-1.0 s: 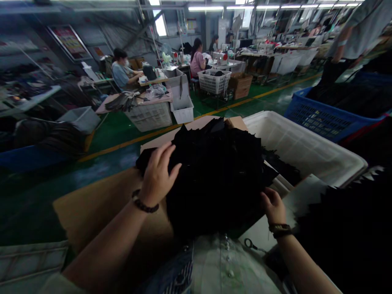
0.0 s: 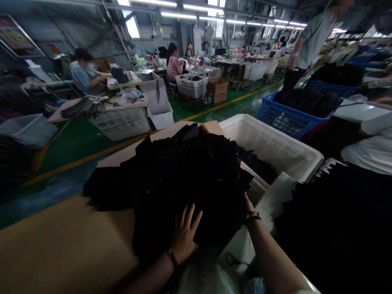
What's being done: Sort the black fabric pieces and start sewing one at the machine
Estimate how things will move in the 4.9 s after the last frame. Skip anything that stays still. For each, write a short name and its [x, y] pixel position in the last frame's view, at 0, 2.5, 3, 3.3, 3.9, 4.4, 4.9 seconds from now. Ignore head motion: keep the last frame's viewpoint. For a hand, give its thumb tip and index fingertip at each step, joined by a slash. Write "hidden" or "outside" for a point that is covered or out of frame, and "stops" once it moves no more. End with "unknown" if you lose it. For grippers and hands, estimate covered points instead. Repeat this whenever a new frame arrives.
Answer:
large pile of black fabric pieces: [191, 186] [245, 184] [238, 204] [235, 204] [230, 205] [237, 196] [237, 196]
stack of black fabric panels with label: hidden hidden hidden hidden hidden [197, 226] [207, 222]
left hand: [191, 240]/[202, 212] [218, 210]/[215, 190] [249, 247]/[245, 219] unknown

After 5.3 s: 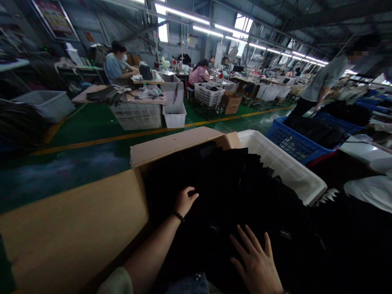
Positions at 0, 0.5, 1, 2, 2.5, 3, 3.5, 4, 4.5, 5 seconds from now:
stack of black fabric panels with label: [217, 212] [221, 207] [219, 204] [219, 204] [226, 202] [220, 204] stops
left hand: [196, 193]/[196, 189] [211, 207]/[217, 208] [198, 187]/[197, 182] [203, 187]/[201, 184] [226, 208]/[228, 212] [199, 186]/[199, 183] [201, 186]/[200, 187] [205, 185]/[206, 188] [204, 183]/[205, 182] [203, 184]/[202, 183]
right hand: [233, 255]/[230, 236] [222, 195]/[216, 197] [223, 196]/[226, 190] [228, 195]/[226, 200] [231, 197]/[226, 193] [227, 196]/[230, 194] [228, 198]/[225, 199] [228, 196]/[225, 197] [228, 196]/[224, 194] [234, 193]/[228, 198]

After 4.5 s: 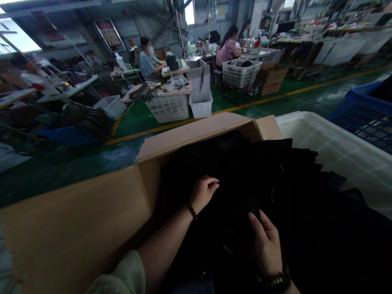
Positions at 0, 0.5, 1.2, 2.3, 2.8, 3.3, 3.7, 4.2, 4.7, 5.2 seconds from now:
stack of black fabric panels with label: [238, 219] [239, 220] [239, 219] [248, 225] [238, 219] [239, 220] [242, 225] [243, 226] [249, 229] [238, 220]
left hand: [218, 186]/[221, 185] [219, 185]/[219, 184] [219, 188]/[218, 187] [245, 235]/[248, 245] [218, 188]/[217, 185] [228, 196]/[226, 198] [235, 216]/[236, 222] [236, 217]/[235, 220] [245, 237]/[244, 241] [214, 190]/[212, 185]
right hand: [249, 214]/[244, 207] [259, 212]/[248, 216] [258, 214]/[248, 212] [258, 221]/[245, 212] [249, 214]/[244, 209] [253, 212]/[244, 208] [255, 214]/[245, 213] [258, 216]/[244, 211] [257, 217]/[246, 219] [249, 216]/[245, 213]

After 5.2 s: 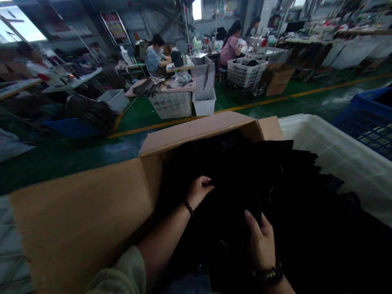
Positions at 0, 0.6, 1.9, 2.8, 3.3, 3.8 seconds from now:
stack of black fabric panels with label: [235, 216] [238, 219] [238, 222] [246, 242] outside hidden
left hand: [213, 187]/[212, 182] [226, 214]/[223, 211] [233, 242]/[237, 202] [224, 221]/[244, 213] unknown
right hand: [246, 212]/[243, 210] [251, 212]/[243, 208] [252, 214]/[245, 206] [326, 288]/[333, 261] unknown

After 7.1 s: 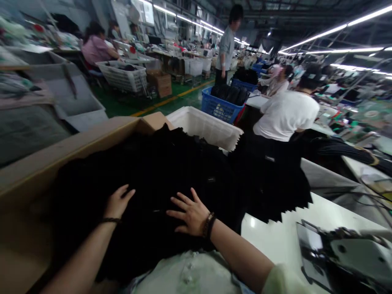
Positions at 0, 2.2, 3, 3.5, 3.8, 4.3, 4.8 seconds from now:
right hand: [174, 233]/[167, 213] [157, 176]/[155, 176] [162, 179]/[152, 183] [163, 180]/[153, 182] [163, 179]/[154, 182] [164, 181]/[153, 177] [163, 180]/[153, 183]

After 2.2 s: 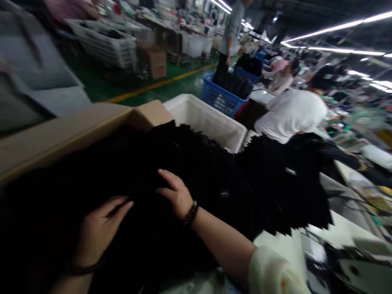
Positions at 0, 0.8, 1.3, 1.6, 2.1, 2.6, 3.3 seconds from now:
left hand: [131, 202]/[133, 200] [126, 207]/[124, 198] [125, 201]/[123, 203] [134, 223]/[131, 227] [130, 198]/[129, 195] [126, 198]/[124, 193] [122, 197]/[127, 198]
right hand: [158, 195]/[156, 193] [167, 200]/[153, 205] [168, 200]/[154, 204] [167, 199]/[156, 203] [168, 201]/[154, 198] [167, 201]/[154, 205] [166, 195]/[152, 200]

